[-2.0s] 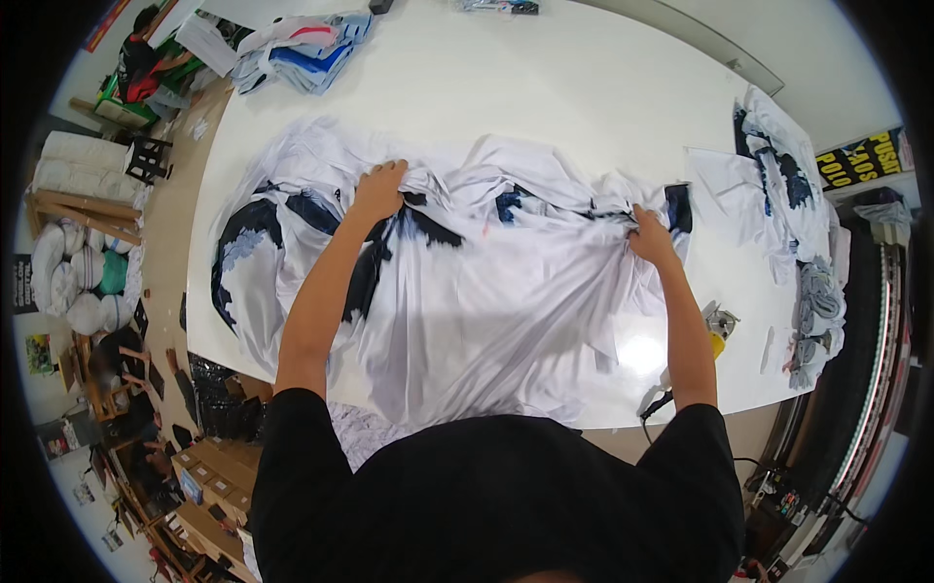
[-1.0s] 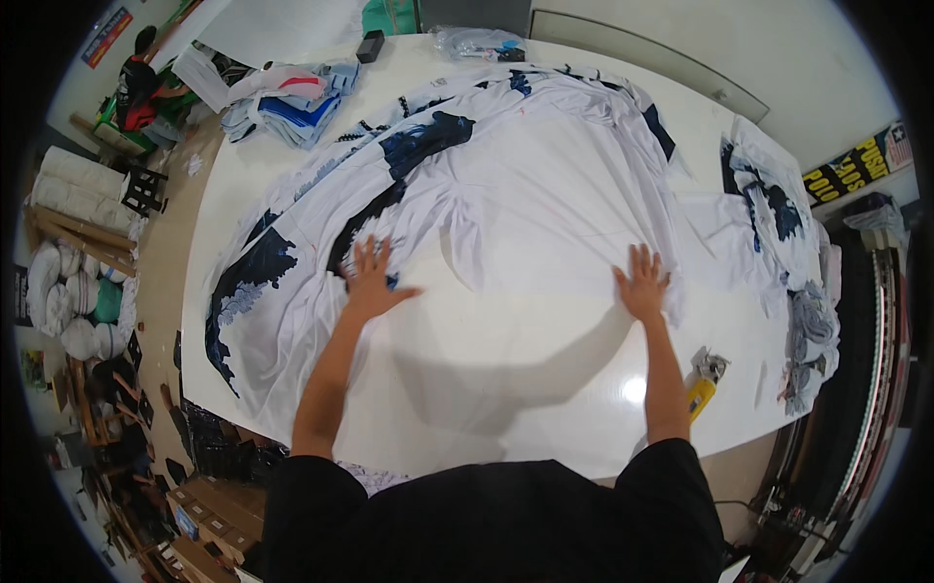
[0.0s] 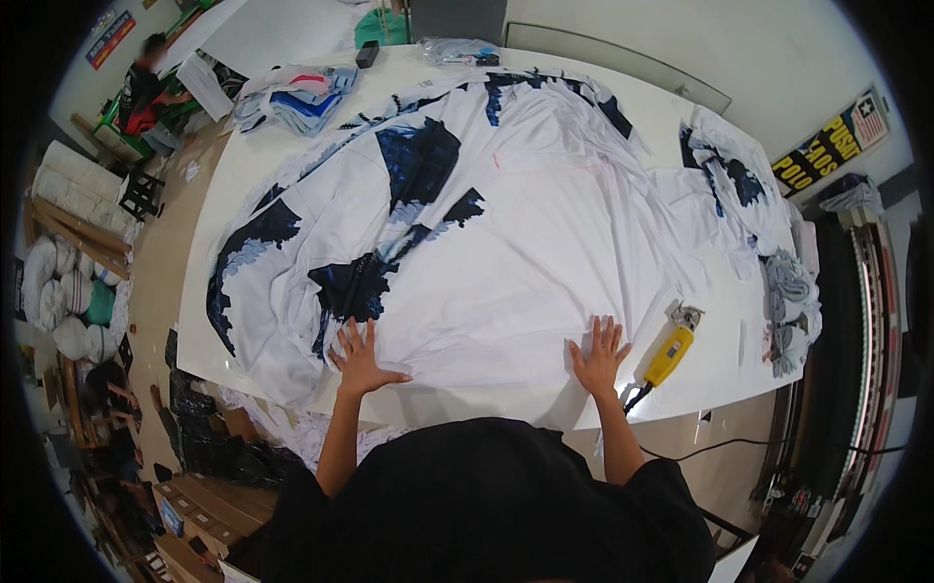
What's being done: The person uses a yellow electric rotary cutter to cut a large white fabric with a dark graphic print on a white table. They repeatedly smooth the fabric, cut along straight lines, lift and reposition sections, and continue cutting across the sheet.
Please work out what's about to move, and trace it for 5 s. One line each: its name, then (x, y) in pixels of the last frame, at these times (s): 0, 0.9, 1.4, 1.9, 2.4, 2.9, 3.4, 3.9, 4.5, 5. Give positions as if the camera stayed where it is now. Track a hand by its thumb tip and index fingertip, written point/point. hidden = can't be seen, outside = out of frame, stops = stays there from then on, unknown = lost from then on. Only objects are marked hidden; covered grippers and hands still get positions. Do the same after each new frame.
yellow electric rotary cutter: (670, 351) (667, 346) (628, 433) (568, 445) (560, 395) (555, 354) (549, 324) (546, 304) (539, 267) (531, 223)
large white fabric with dark print: (452, 240) (484, 263) (480, 278) (460, 292) (449, 288) (441, 289) (442, 279) stops
left hand: (409, 383)/(366, 320) (480, 417)/(474, 391) (510, 420)/(516, 397) (508, 405)/(511, 403) (513, 406)/(516, 401) (497, 375)/(490, 344) (492, 380)/(480, 336) stops
right hand: (572, 345)/(599, 319) (662, 345)/(659, 352) (615, 452)/(635, 436) (564, 468)/(585, 448) (555, 418)/(577, 401) (550, 378)/(570, 363) (547, 349)/(566, 332) (544, 329)/(564, 313) (537, 292)/(556, 276) (528, 246)/(548, 231)

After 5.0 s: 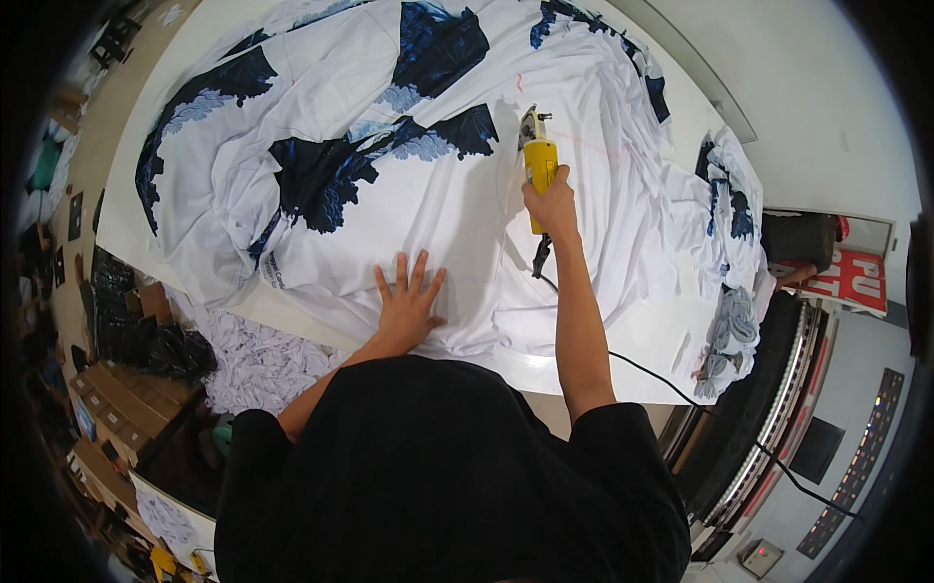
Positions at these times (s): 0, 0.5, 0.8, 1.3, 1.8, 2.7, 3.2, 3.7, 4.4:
yellow electric rotary cutter: (540, 162) (559, 239) (584, 285) (595, 331) (599, 308) (543, 370) (502, 387) (510, 341) (525, 280)
large white fabric with dark print: (417, 184) (419, 182) (428, 172) (461, 178) (449, 169) (451, 222) (445, 233) (439, 226) (425, 207)
right hand: (528, 184)/(554, 177) (554, 259)/(575, 240) (574, 297)/(585, 284) (584, 342)/(597, 329) (590, 312)/(604, 308) (528, 390)/(555, 379) (493, 412)/(515, 400) (497, 364)/(521, 355) (512, 306)/(535, 299)

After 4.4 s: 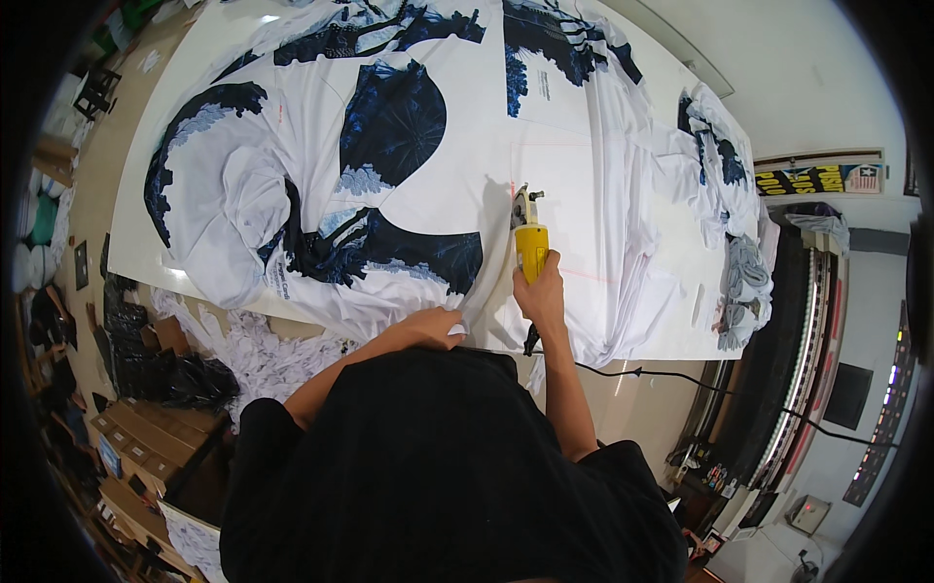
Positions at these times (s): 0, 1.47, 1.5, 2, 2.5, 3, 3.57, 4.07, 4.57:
yellow electric rotary cutter: (530, 243) (530, 109) (529, 106) (525, 55) (545, 121) (570, 278) (587, 197) (598, 278) (595, 261)
large white fabric with dark print: (423, 182) (418, 131) (418, 131) (418, 131) (418, 131) (419, 155) (430, 148) (449, 162) (425, 178)
left hand: (463, 338)/(455, 326) (447, 287)/(444, 235) (447, 288)/(444, 235) (449, 285)/(443, 233) (436, 222)/(420, 182) (386, 330)/(379, 301) (442, 178)/(429, 124) (439, 151)/(441, 132) (376, 25)/(369, 17)
right hand: (521, 270)/(542, 261) (521, 131)/(542, 125) (521, 126)/(542, 121) (514, 67)/(542, 62) (537, 136)/(558, 131) (562, 292)/(573, 278) (579, 207)/(592, 203) (589, 285)/(604, 279) (587, 272)/(603, 265)

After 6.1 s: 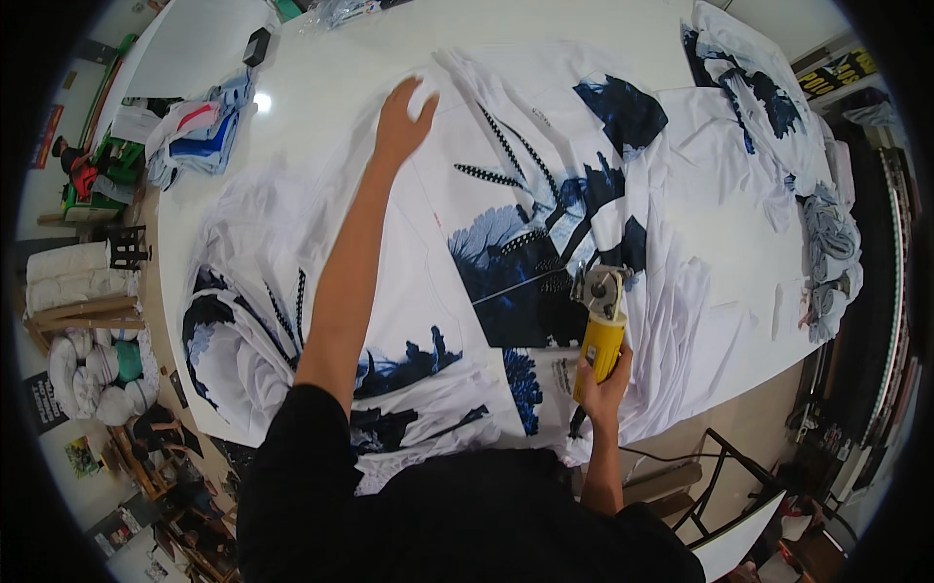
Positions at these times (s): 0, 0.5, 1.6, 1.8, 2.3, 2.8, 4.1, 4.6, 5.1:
yellow electric rotary cutter: (601, 338) (586, 379) (492, 437) (485, 432) (466, 388) (432, 327) (350, 120) (646, 349) (752, 414)
large white fabric with dark print: (423, 270) (389, 340) (365, 373) (363, 376) (352, 367) (339, 362) (251, 370) (291, 419) (310, 391)
left hand: (430, 103)/(413, 84) (437, 366)/(404, 328) (483, 404)/(477, 391) (484, 403)/(478, 390) (485, 403)/(481, 389) (485, 405)/(483, 392) (468, 430)/(460, 413) (500, 401)/(502, 368) (595, 321)/(596, 314)
right hand: (586, 362)/(611, 337) (590, 367)/(618, 342) (528, 410)/(553, 387) (525, 404)/(548, 381) (515, 364)/(538, 339) (495, 306)/(519, 280) (410, 114)/(444, 90) (631, 291)/(649, 280) (733, 395)/(736, 392)

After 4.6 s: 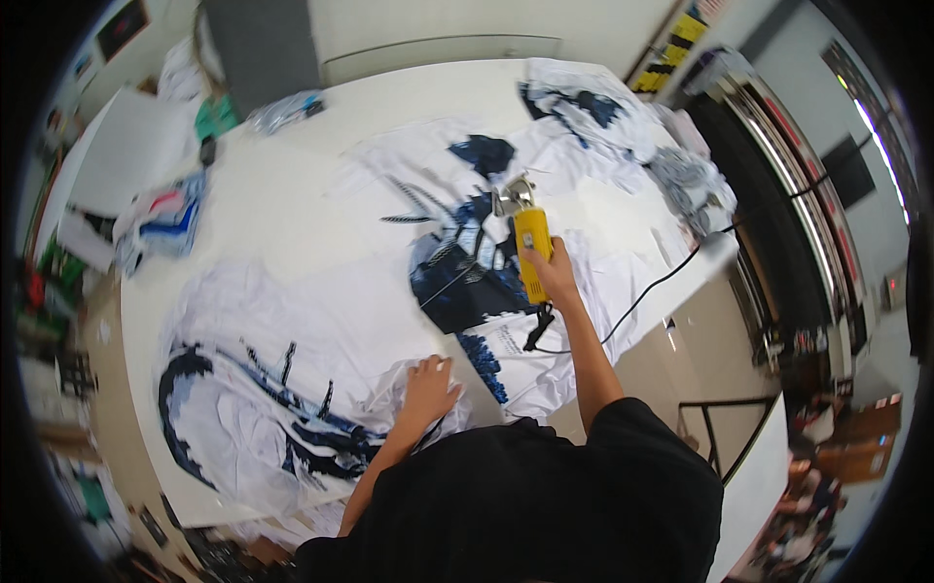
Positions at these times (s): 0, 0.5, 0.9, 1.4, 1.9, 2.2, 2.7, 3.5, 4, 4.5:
yellow electric rotary cutter: (531, 239) (666, 302) (668, 289) (669, 272) (653, 276) (635, 286) (609, 279) (610, 266) stops
large white fabric with dark print: (292, 394) (309, 356) (309, 356) (309, 356) (309, 356) (309, 356) (295, 414) (336, 393) (334, 378) (346, 354)
smaller white printed fabric piece: (489, 262) (486, 257) (473, 261) (427, 237) (492, 174) (586, 79) (576, 109) stops
left hand: (465, 393)/(456, 364) (518, 314)/(516, 308) (489, 270)/(458, 236) (452, 248)/(428, 215) (555, 128)/(530, 107) (573, 91)/(537, 38) (409, 420)/(368, 414) (383, 335)/(353, 318) (409, 402)/(402, 394) (315, 310)/(278, 297)
right hand: (524, 252)/(537, 247) (654, 311)/(658, 313) (657, 302)/(659, 304) (658, 288)/(657, 292) (634, 290)/(635, 294) (619, 299)/(621, 300) (604, 280)/(609, 286) (590, 226)/(585, 218) (488, 229)/(494, 197) (431, 194)/(434, 181)

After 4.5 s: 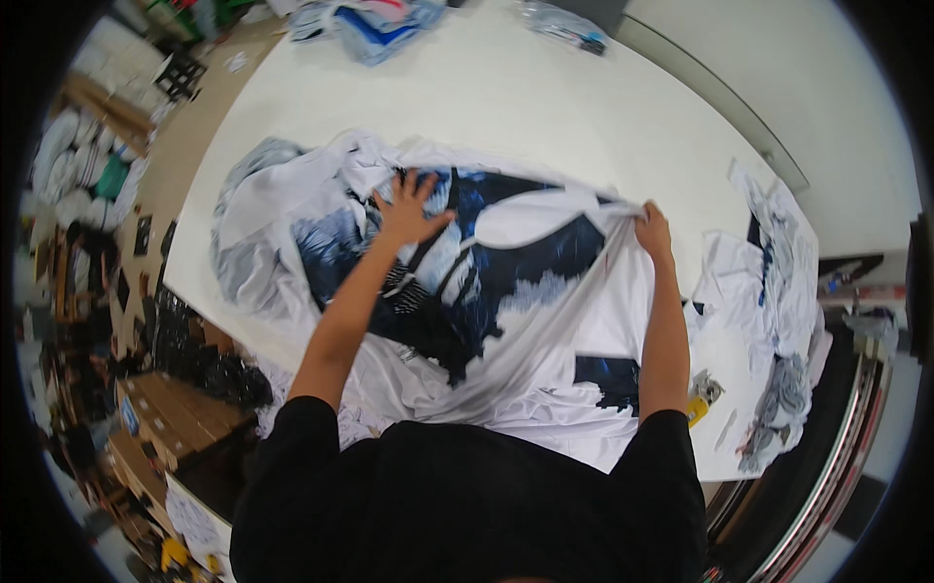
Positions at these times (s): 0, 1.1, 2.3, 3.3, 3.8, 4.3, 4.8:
yellow electric rotary cutter: (699, 405) (699, 405) (699, 405) (699, 405) (685, 403) (647, 448) (569, 472)
large white fabric with dark print: (445, 284) (495, 253) (501, 154) (507, 233) (488, 242) (482, 253) (508, 270)
left hand: (449, 218)/(424, 176) (448, 170)/(448, 142) (475, 240)/(462, 189) (394, 353)/(364, 279) (463, 362)/(441, 307) (574, 392)/(591, 359) (509, 407)/(517, 391)
right hand: (628, 214)/(638, 205) (628, 282)/(645, 268) (626, 262)/(646, 247) (576, 395)/(613, 371) (683, 386)/(682, 393) (644, 441)/(639, 438) (554, 480)/(579, 471)

